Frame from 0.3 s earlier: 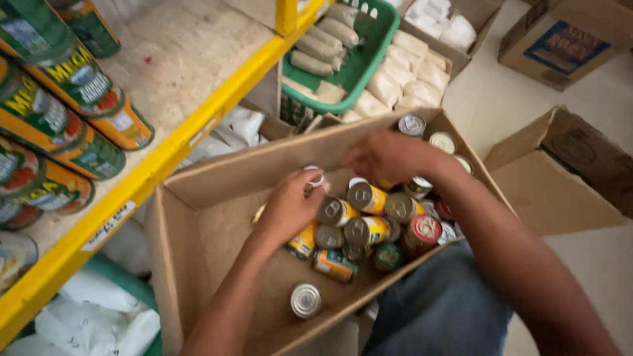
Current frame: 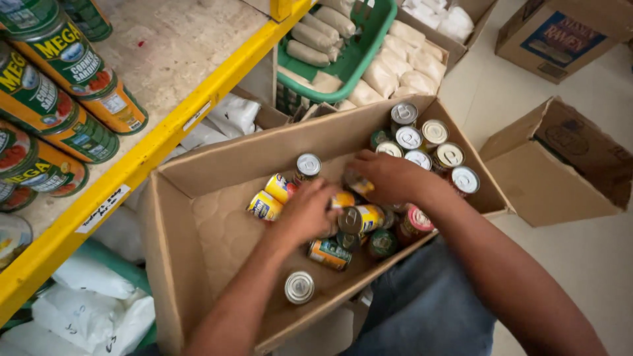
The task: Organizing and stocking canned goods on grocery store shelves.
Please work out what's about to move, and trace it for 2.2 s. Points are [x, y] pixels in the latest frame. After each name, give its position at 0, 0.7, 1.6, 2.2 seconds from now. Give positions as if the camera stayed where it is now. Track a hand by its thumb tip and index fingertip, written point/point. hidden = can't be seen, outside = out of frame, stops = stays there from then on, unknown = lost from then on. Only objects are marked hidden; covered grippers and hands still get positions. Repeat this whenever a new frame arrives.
green and orange sardine can: hidden [324, 228] [330, 174] [271, 91]
small yellow can: [359, 183] [347, 170] hidden hidden
left hand: [340, 213]/[338, 190] [307, 176]/[297, 170] [302, 163]/[318, 180] [243, 111]/[259, 110]
right hand: [365, 203]/[344, 175] [340, 229]/[328, 209] [336, 200]/[331, 161] [266, 124]/[275, 68]

